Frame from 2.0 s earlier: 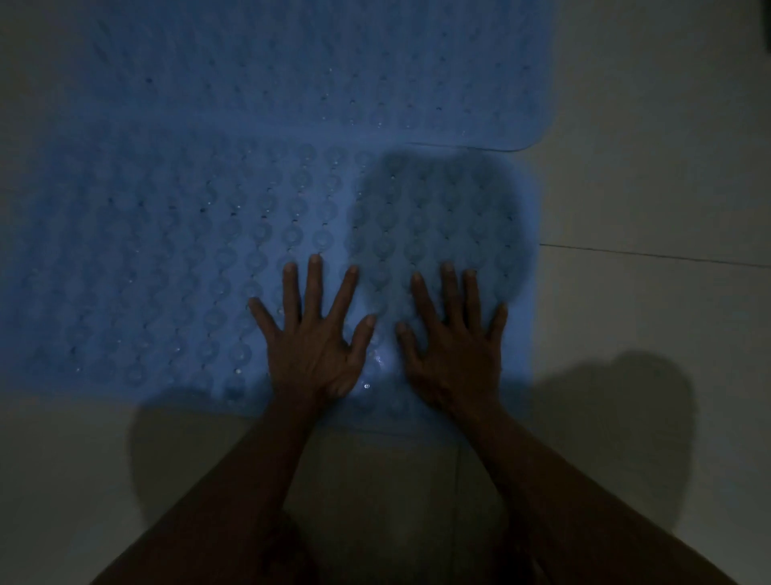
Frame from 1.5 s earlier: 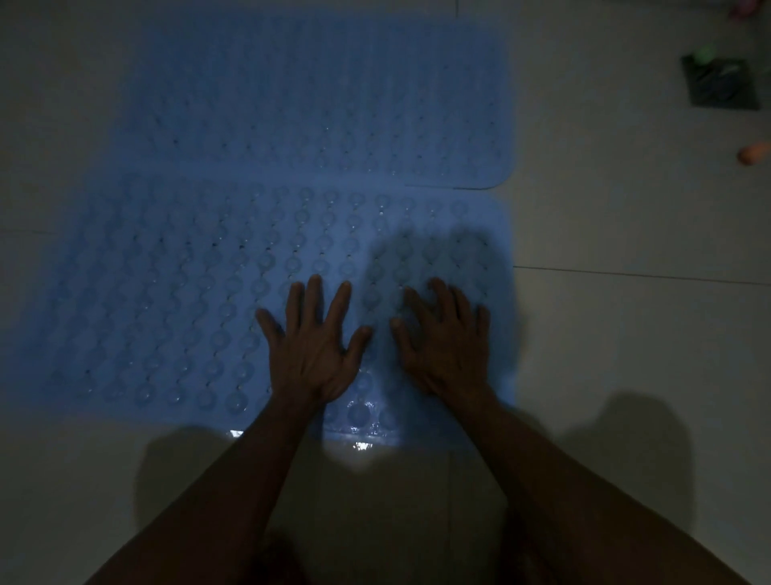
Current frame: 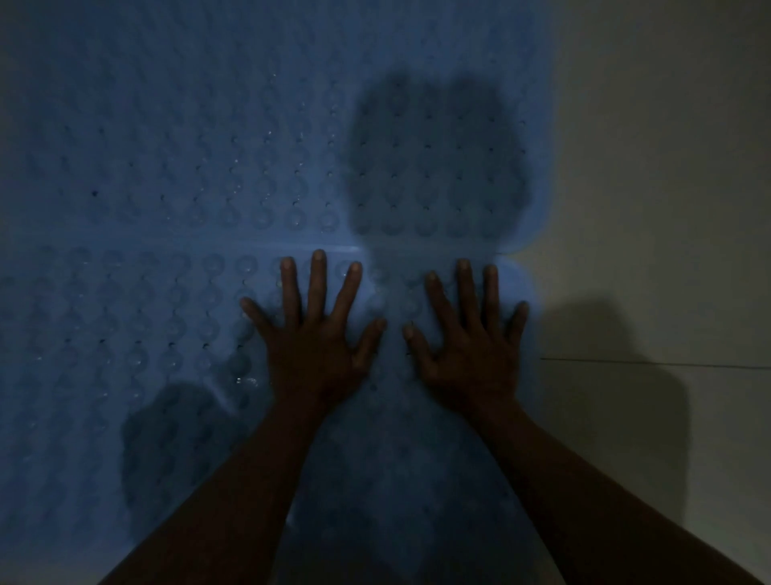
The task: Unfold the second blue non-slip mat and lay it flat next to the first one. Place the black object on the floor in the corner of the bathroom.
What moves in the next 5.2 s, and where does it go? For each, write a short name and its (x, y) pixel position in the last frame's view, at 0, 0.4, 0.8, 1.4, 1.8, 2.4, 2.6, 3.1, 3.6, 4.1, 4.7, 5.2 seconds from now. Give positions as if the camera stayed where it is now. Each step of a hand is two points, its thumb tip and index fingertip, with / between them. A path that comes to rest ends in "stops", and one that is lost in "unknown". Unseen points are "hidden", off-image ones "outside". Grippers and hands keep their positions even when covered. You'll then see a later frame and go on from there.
left hand: (378, 322)/(349, 266) (377, 320)/(349, 266) (368, 332)/(342, 285) unknown
right hand: (412, 329)/(439, 275) (414, 329)/(439, 275) (416, 339)/(437, 294) unknown

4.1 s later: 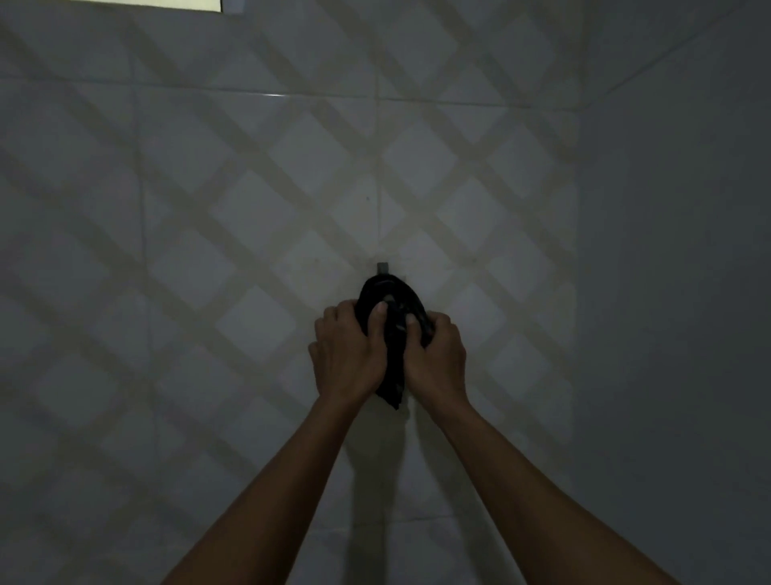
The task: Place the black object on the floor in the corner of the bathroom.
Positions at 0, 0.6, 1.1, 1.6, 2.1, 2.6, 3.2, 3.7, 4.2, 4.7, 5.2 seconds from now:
black striped cloth: (393, 323) (401, 313) (414, 498) outside outside outside outside outside outside outside outside
left hand: (378, 302)/(360, 305) (369, 293)/(368, 296) (378, 458)/(380, 447) outside outside outside outside outside outside outside outside
right hand: (413, 316)/(416, 320) (446, 298)/(437, 303) (467, 451)/(448, 433) outside outside outside outside outside outside outside outside

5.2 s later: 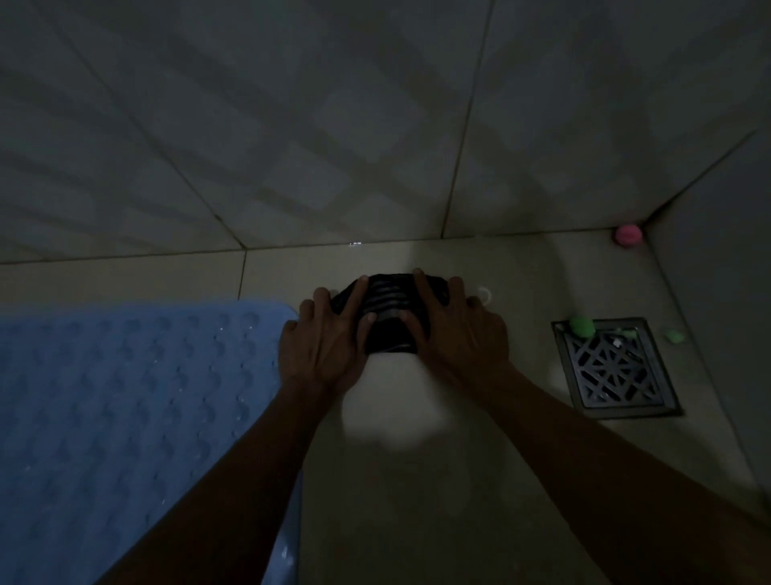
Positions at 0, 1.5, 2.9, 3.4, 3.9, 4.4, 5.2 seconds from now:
black striped cloth: (389, 311) (393, 558) outside outside outside outside outside
left hand: (367, 314)/(354, 277) (371, 573)/(347, 501) outside outside outside outside outside
right hand: (404, 310)/(422, 270) (410, 570)/(431, 487) outside outside outside outside outside

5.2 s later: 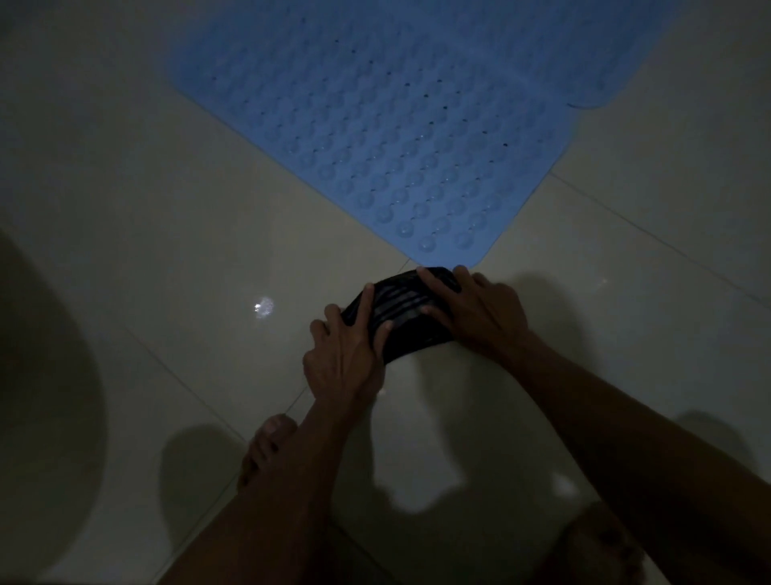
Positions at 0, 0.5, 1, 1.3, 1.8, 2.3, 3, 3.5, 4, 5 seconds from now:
black striped cloth: (402, 312) (335, 252) (292, 222) (268, 197) (206, 155) (187, 127) (139, 83) (145, 42) (175, 17) outside
left hand: (386, 320)/(362, 282) (316, 255)/(293, 224) (273, 226)/(258, 206) (249, 204)/(230, 169) (190, 157)/(164, 134) (173, 127)/(147, 106) (116, 75)/(96, 60) (125, 35)/(113, 21) (150, 1)/(151, 1) outside
right hand: (426, 304)/(430, 269) (357, 241)/(363, 209) (310, 206)/(325, 181) (282, 184)/(291, 162) (213, 135)/(215, 122) (197, 111)/(204, 99) (152, 68)/(163, 54) (157, 23)/(174, 13) outside outside

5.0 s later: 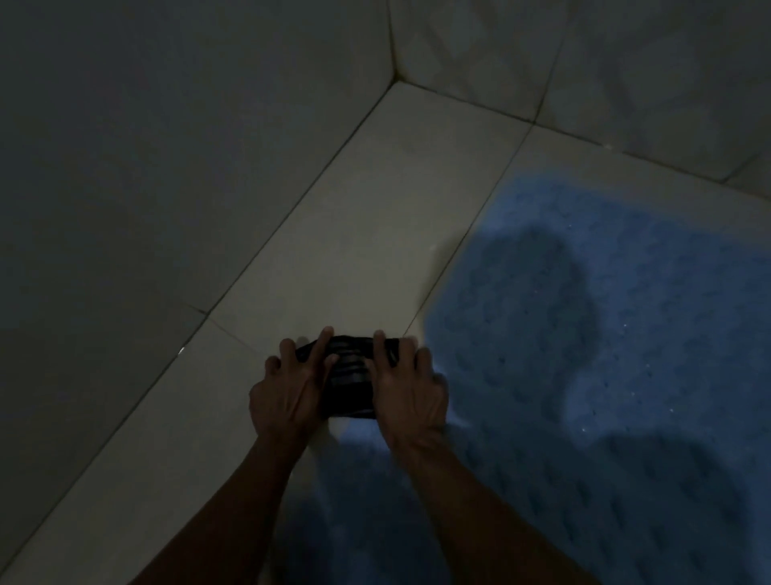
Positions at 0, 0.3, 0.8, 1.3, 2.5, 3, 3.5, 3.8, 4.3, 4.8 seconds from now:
black striped cloth: (351, 375) (371, 346) (408, 290) (426, 268) (480, 193) (500, 181) (537, 159) (564, 162) (585, 171) (646, 189)
left hand: (331, 359)/(321, 324) (355, 325)/(349, 292) (395, 269)/(396, 241) (414, 242)/(415, 215) (472, 175)/(466, 152) (495, 158)/(487, 135) (535, 131)/(523, 119) (556, 137)/(546, 127) (573, 150)/(566, 132) (642, 158)/(624, 148)
right hand: (372, 366)/(387, 345) (390, 347)/(410, 312) (432, 289)/(452, 279) (446, 274)/(469, 255) (500, 207)/(522, 182) (523, 185)/(536, 172) (560, 167)/(574, 151) (588, 165)/(595, 153) (616, 159)/(631, 159) (681, 179)/(683, 183)

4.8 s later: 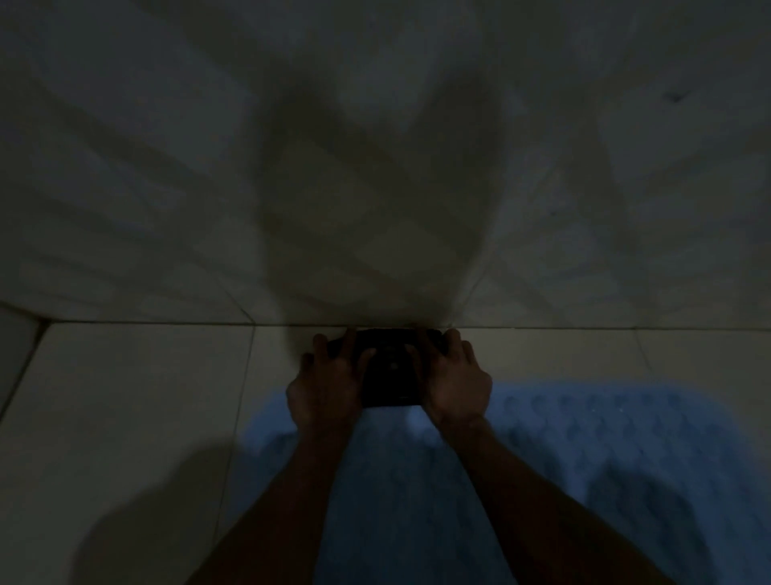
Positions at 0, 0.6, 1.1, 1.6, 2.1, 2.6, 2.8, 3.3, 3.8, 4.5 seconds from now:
black striped cloth: (390, 367) (515, 367) (593, 366) (637, 368) (661, 370) (733, 367) (767, 365) outside outside outside
left hand: (369, 346)/(354, 325) (504, 354)/(477, 332) (587, 352)/(553, 328) (627, 357)/(595, 335) (655, 357)/(615, 353) (735, 354)/(692, 336) (768, 353)/(724, 334) outside outside outside
right hand: (413, 350)/(420, 339) (542, 346)/(544, 339) (620, 347)/(616, 338) (668, 351)/(663, 341) (694, 353)/(688, 341) (753, 355)/(758, 342) outside outside outside outside

